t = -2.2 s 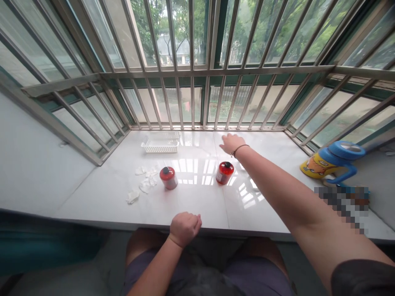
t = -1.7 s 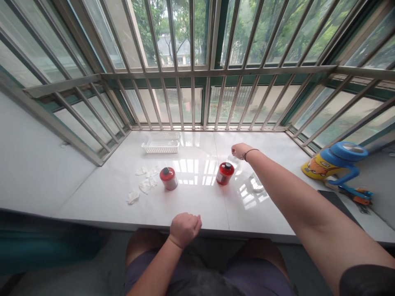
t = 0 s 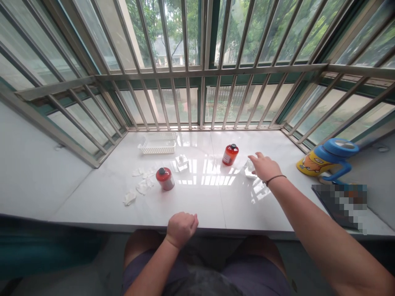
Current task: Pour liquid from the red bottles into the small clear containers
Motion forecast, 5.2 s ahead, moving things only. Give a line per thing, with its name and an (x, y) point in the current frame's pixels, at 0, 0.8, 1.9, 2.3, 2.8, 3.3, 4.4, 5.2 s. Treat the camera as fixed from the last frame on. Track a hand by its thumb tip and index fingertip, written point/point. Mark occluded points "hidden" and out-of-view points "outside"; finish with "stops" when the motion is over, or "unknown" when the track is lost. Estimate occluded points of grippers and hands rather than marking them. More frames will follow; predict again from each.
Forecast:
red bottle: (165, 178) (165, 178) (165, 178) (165, 178) (189, 187) (195, 191) stops
small clear plastic container: (182, 163) (183, 164) (223, 183) (210, 186) (225, 198) stops
black bottle cap: (162, 171) (162, 171) (162, 171) (162, 171) (186, 179) (194, 184) (185, 175) (166, 193)
left hand: (195, 216)/(191, 226) (194, 217)/(191, 226) (203, 225)/(204, 231) (170, 192)/(162, 182) (188, 181)/(190, 175) (199, 188)/(190, 182) (189, 179)/(187, 171) (166, 196)/(164, 188)
right hand: (255, 171)/(251, 160) (183, 170)/(179, 160) (216, 191)/(217, 177) (207, 194)/(206, 180) (221, 205)/(221, 190) stops

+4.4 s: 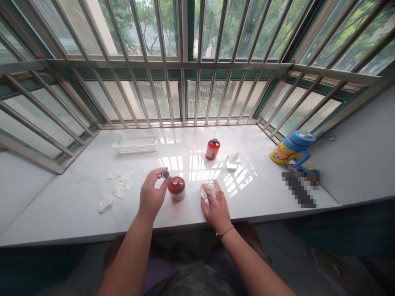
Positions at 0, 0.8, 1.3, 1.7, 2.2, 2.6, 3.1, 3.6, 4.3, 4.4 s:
red bottle: (177, 188) (177, 188) (177, 188) (173, 185) (168, 184) stops
small clear plastic container: (208, 192) (208, 191) (208, 192) (206, 196) (201, 200) (204, 201) (204, 200) (201, 199) stops
black bottle cap: (165, 174) (147, 195) stops
left hand: (169, 178)/(167, 170) (147, 198)/(145, 189) (173, 210)/(171, 198) (179, 189)/(169, 174) (198, 210)/(195, 189) (200, 201)/(203, 188) (201, 199)/(204, 194) (207, 204)/(200, 191) (205, 204)/(199, 192) (206, 204)/(197, 188)
right hand: (204, 198)/(204, 185) (204, 199)/(203, 186) (205, 200)/(203, 186) (204, 202)/(217, 185) (199, 209)/(207, 186) stops

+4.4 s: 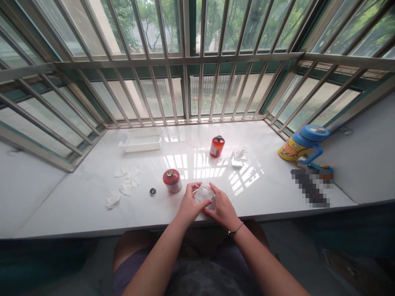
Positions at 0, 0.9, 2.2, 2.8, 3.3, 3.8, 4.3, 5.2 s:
red bottle: (172, 181) (172, 181) (172, 181) (172, 181) (172, 180) (179, 193) (178, 196) (178, 196)
clear plastic container lid: (203, 192) (200, 186) hidden (126, 188) stops
left hand: (210, 201)/(201, 186) (202, 189)/(201, 182) (122, 188)/(121, 184) (159, 183)/(155, 169) (179, 186)/(164, 164) (187, 195)/(182, 182) (187, 199)/(180, 185) (187, 201)/(180, 185)

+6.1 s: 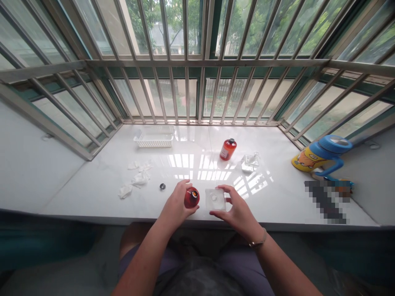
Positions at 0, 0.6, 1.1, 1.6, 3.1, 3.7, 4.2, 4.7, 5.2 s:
small clear plastic container: (215, 200) (217, 200) (217, 199) (215, 197) (214, 195) (214, 195) (214, 194) (213, 194) (216, 191)
right hand: (211, 210)/(218, 189) (213, 210)/(217, 188) (215, 208)/(215, 187) (215, 206)/(210, 185) (217, 202)/(207, 183) (218, 201)/(207, 183) (219, 200)/(207, 183) (216, 200)/(207, 182) (216, 198)/(211, 179)

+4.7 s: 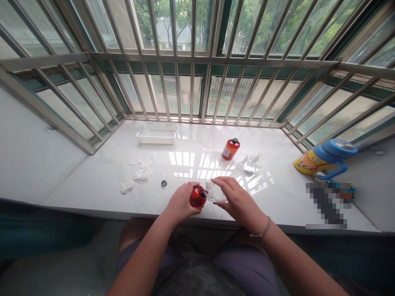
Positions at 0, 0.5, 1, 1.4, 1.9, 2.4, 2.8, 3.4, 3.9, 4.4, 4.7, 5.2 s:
small clear plastic container: (216, 192) (219, 189) (219, 188) (219, 188) (220, 187) stops
right hand: (218, 198)/(211, 180) (218, 197)/(215, 177) (222, 195)/(213, 178) (223, 194)/(213, 177) (226, 192)/(213, 177) (228, 191)/(214, 177) (229, 190)/(215, 177) (230, 189)/(214, 177) (227, 186)/(214, 177) stops

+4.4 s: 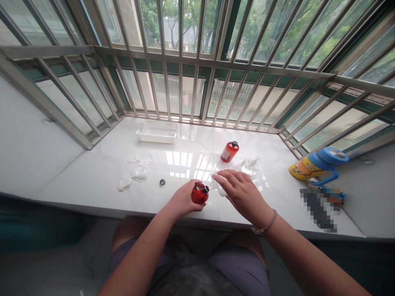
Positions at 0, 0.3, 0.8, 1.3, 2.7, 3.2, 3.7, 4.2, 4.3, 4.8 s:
right hand: (226, 187)/(214, 177) (225, 187)/(214, 177) (225, 185)/(212, 177) (224, 185)/(211, 178) (222, 184)/(209, 179) (222, 185)/(208, 180) (222, 183)/(208, 179) (219, 184)/(206, 180) stops

